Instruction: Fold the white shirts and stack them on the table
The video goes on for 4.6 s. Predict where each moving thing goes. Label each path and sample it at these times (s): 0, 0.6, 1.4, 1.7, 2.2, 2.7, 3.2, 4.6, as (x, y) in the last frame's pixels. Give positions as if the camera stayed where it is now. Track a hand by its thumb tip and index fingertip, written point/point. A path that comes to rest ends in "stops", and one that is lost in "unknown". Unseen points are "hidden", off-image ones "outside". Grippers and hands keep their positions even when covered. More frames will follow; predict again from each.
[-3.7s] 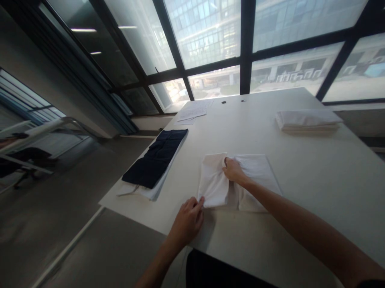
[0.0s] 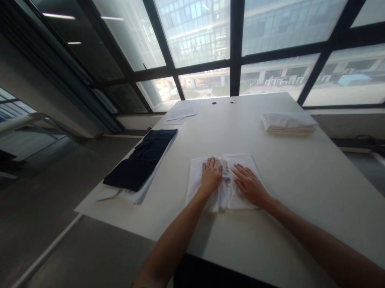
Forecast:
white shirt: (225, 183) (226, 182) (202, 186) (204, 185) (206, 183) (213, 181) (216, 177) (216, 180)
left hand: (220, 168)/(218, 160) (220, 179)/(218, 168) unknown
right hand: (237, 179)/(231, 169) (253, 179)/(251, 174) (195, 178)/(192, 174) (210, 179)/(206, 172) (194, 215)/(187, 199) (209, 217)/(205, 219) (216, 171)/(216, 160) (240, 192)/(235, 182)

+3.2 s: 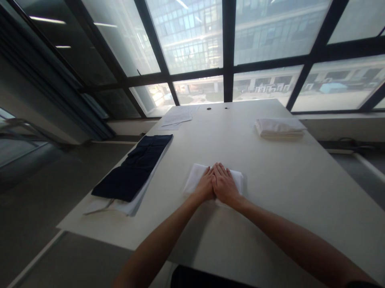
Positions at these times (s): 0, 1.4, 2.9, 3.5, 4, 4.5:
white shirt: (215, 182) (215, 185) (230, 179) (234, 184) (232, 186) (230, 185)
left hand: (223, 185)/(226, 170) (188, 187)/(188, 184) (225, 180)/(228, 170) (213, 174)/(212, 166) (214, 175)/(216, 171) (217, 179)/(220, 175)
right hand: (214, 176)/(214, 165) (239, 196)/(234, 187) (240, 171)/(233, 163) (254, 164)/(252, 160) (250, 198)/(246, 199) (245, 177)/(244, 175)

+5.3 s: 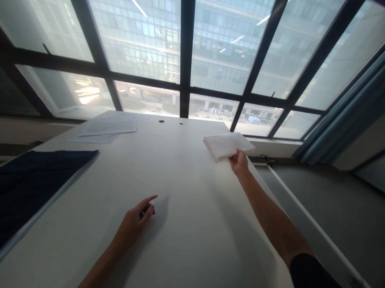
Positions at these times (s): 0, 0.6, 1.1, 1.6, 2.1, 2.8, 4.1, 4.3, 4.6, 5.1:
white shirt: (227, 145) (227, 141) (225, 142) (227, 142) (219, 147) stops
dark navy garment: (33, 186) (33, 186) (33, 186) (33, 186) (33, 186) (33, 186) (33, 186) outside outside (74, 206)
left hand: (154, 205)/(156, 197) (152, 203)/(155, 195) (154, 204)/(156, 197) (154, 204)/(158, 200) (154, 205)/(158, 200) (154, 214)/(161, 207) outside outside outside (129, 204)/(131, 196)
right hand: (236, 148)/(239, 146) (232, 144)/(236, 142) (236, 143)/(244, 140) (219, 146)/(221, 142) (180, 181)/(182, 172) (180, 194)/(181, 184) stops

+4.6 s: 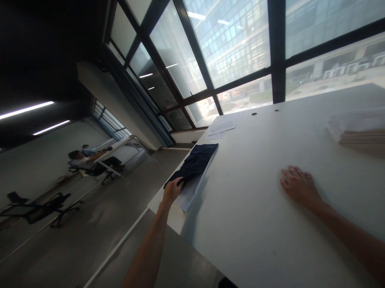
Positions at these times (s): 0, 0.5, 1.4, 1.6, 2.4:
dark navy garment: (195, 163) (221, 165) (251, 172) (264, 164) (267, 162)
left hand: (183, 181)/(184, 177) (242, 172)/(242, 168) (251, 179)/(249, 171) (265, 172)/(264, 164) (253, 161)/(251, 164)
right hand: (284, 179)/(284, 171) (283, 178)/(283, 170) (282, 170)/(279, 168) (282, 167)/(278, 166) (285, 168)/(284, 163)

